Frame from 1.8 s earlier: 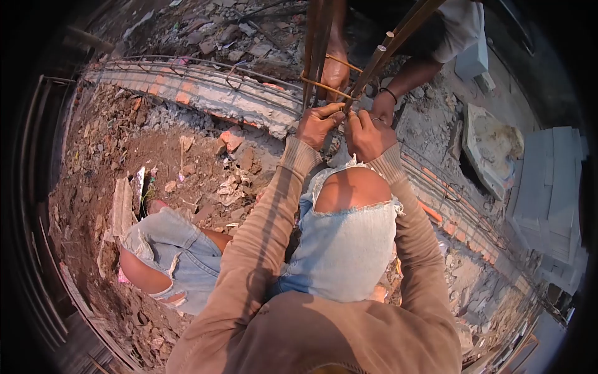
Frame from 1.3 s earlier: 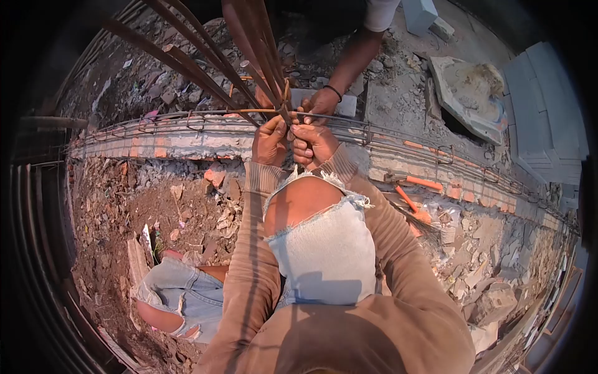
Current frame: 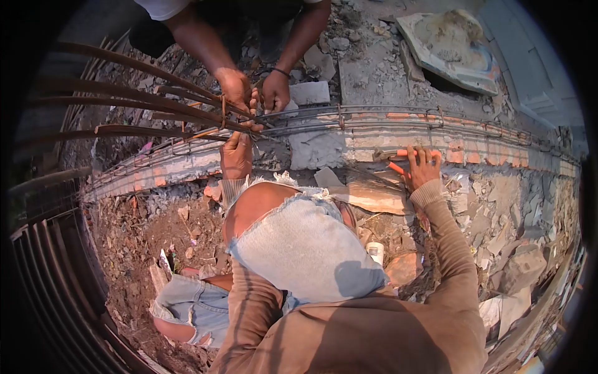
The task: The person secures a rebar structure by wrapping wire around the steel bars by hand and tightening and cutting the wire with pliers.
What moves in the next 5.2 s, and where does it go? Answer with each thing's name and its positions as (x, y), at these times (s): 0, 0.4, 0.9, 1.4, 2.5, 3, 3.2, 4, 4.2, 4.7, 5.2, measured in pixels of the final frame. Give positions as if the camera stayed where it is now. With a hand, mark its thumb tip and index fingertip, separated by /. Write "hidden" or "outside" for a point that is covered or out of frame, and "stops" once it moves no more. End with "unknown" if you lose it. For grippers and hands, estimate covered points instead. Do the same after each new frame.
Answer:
orange-handled pliers: (398, 160) (400, 159) (369, 170) (296, 154) (292, 164) (291, 143) (288, 163) (289, 162) (289, 164) (291, 149) (289, 162)
right hand: (405, 172)/(412, 145) (416, 165)/(414, 153) (368, 189)/(368, 188) (318, 175)/(302, 167) (306, 174)/(306, 190) (324, 158)/(319, 134) (299, 166)/(304, 180) (296, 172)/(305, 172) (303, 159)/(299, 183) (324, 156)/(318, 132) (295, 171)/(303, 177)

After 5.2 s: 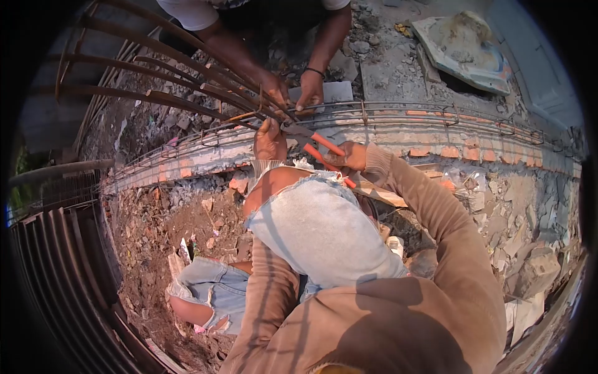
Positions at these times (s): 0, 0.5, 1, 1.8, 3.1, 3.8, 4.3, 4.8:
orange-handled pliers: (319, 147) (324, 128) (325, 140) (319, 138) (433, 148) stops
piece of thin tie wire: hidden hidden hidden hidden (371, 152) (302, 119) (193, 131) (161, 151)
left hand: (274, 121)/(278, 111) (274, 120)/(276, 114) (274, 119)/(279, 111) (274, 119)/(280, 112) (269, 128)/(280, 133) (304, 125)/(305, 123) (142, 131)/(167, 116) (90, 173)/(101, 131)
right hand: (323, 158)/(329, 166) (350, 139)/(341, 112) (331, 155)/(330, 154) (317, 149)/(334, 159) (376, 155)/(373, 148) (327, 115)/(311, 101) (235, 159)/(203, 131) (196, 163)/(163, 153)

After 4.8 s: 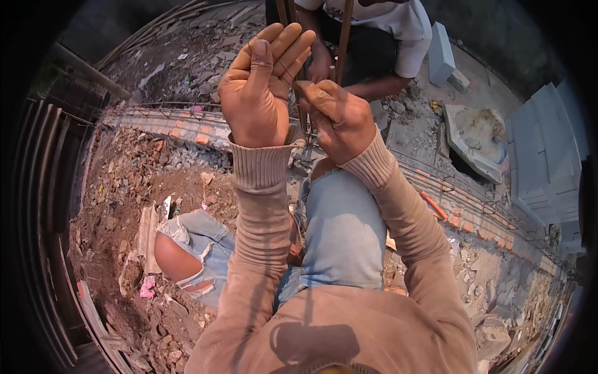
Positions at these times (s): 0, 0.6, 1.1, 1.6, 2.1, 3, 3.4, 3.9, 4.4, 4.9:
piece of thin tie wire: (295, 83) (285, 108) (271, 109) (323, 74) (325, 98) (327, 160) (335, 167) (338, 164) (334, 140) (332, 144)
left hand: (248, 42)/(277, 29) (194, 47)/(211, 29) (190, 53)/(207, 33) (319, 86)/(318, 77) (299, 87)/(310, 86) (311, 142)/(318, 144) (323, 150)/(326, 153) (323, 148)/(328, 150) (324, 146)/(322, 139) (326, 149)/(325, 148)
right hand: (310, 111)/(301, 85) (305, 122)/(290, 107) (299, 112)/(287, 103) (353, 85)/(328, 69) (339, 114)/(331, 103) (334, 164)/(330, 169) (342, 171)/(342, 176) (344, 167)/(342, 172) (356, 140)/(354, 141) (345, 144)/(342, 141)

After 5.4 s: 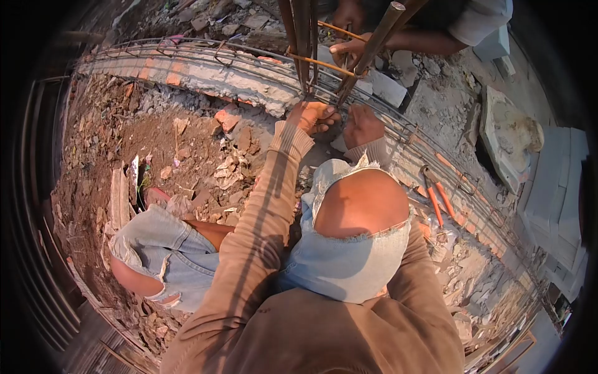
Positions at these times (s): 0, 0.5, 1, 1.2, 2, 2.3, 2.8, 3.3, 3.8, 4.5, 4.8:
orange-handled pliers: (436, 194) (436, 194) (436, 194) (436, 194) (436, 194) (436, 194) (436, 194) (435, 188) (430, 192) (355, 144) (353, 145)
left hand: (332, 108)/(332, 112) (338, 112)/(340, 115) (338, 110)/(339, 116) (339, 112)/(339, 118) (337, 114)/(334, 120) (332, 108)/(333, 114) (337, 109)/(338, 113) (342, 110)/(339, 115) (339, 109)/(332, 111) (341, 116)/(335, 114) (337, 115)/(331, 110)
right hand: (351, 119)/(353, 113) (347, 124)/(348, 112) (350, 123)/(350, 109) (352, 117)/(352, 107) (342, 127)/(345, 112) (341, 122)/(341, 112) (341, 115)/(330, 114) (433, 211)/(450, 193) (431, 212)/(439, 207) (350, 176)/(351, 162) (349, 178)/(347, 159)

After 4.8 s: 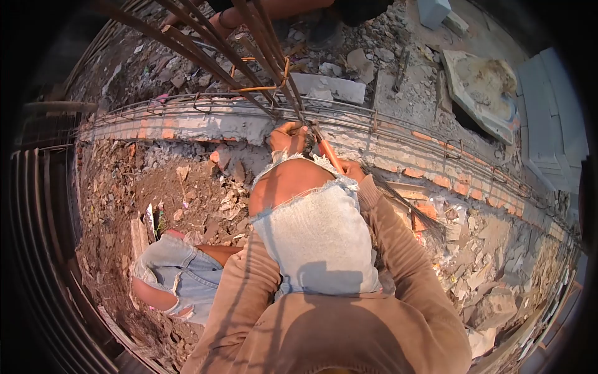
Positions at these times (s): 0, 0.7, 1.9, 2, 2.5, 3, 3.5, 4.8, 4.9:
orange-handled pliers: (327, 150) (318, 148) (312, 135) (312, 134) (316, 142) (319, 144) (329, 139) (341, 127) (322, 131)
left hand: (304, 127)/(299, 125) (302, 127)/(296, 133) (318, 123)/(324, 131) (319, 120)/(326, 129) (288, 121)/(312, 122) (293, 116)/(313, 120) (294, 116)/(314, 119) (298, 116)/(309, 116) (297, 116)/(308, 117)
right hand: (329, 179)/(323, 163) (317, 173)/(320, 169) (331, 170)/(336, 157) (331, 169)/(336, 156) (333, 168)/(337, 157) (334, 166)/(336, 158) (333, 155)/(335, 150) (332, 131)/(349, 139) (310, 130)/(331, 142)

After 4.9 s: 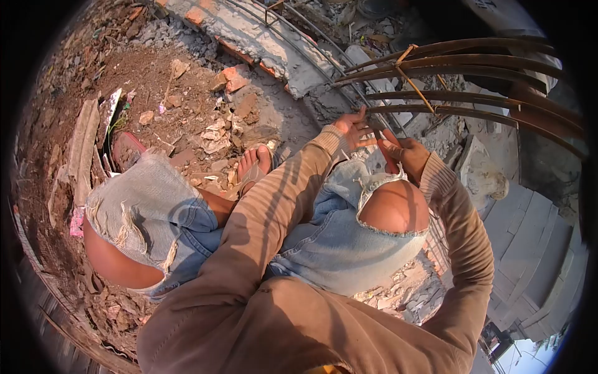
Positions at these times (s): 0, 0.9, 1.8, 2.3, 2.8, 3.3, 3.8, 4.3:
orange-handled pliers: (388, 145) (364, 147) (371, 149) (382, 143) (387, 144) (374, 149) (374, 148) (368, 145)
left hand: (362, 105)/(369, 113) (361, 105)/(368, 110) (362, 105)/(375, 111) (362, 104)/(376, 110) (362, 104)/(374, 111) (360, 106)/(377, 112) (360, 110)/(378, 121) (360, 107)/(368, 117)
right hand: (382, 137)/(391, 161) (365, 154)/(364, 146) (379, 157)/(372, 151) (384, 147)/(376, 152) (386, 157)/(389, 160) (389, 177)/(385, 171) (390, 188)/(386, 180) (383, 195)/(381, 186)

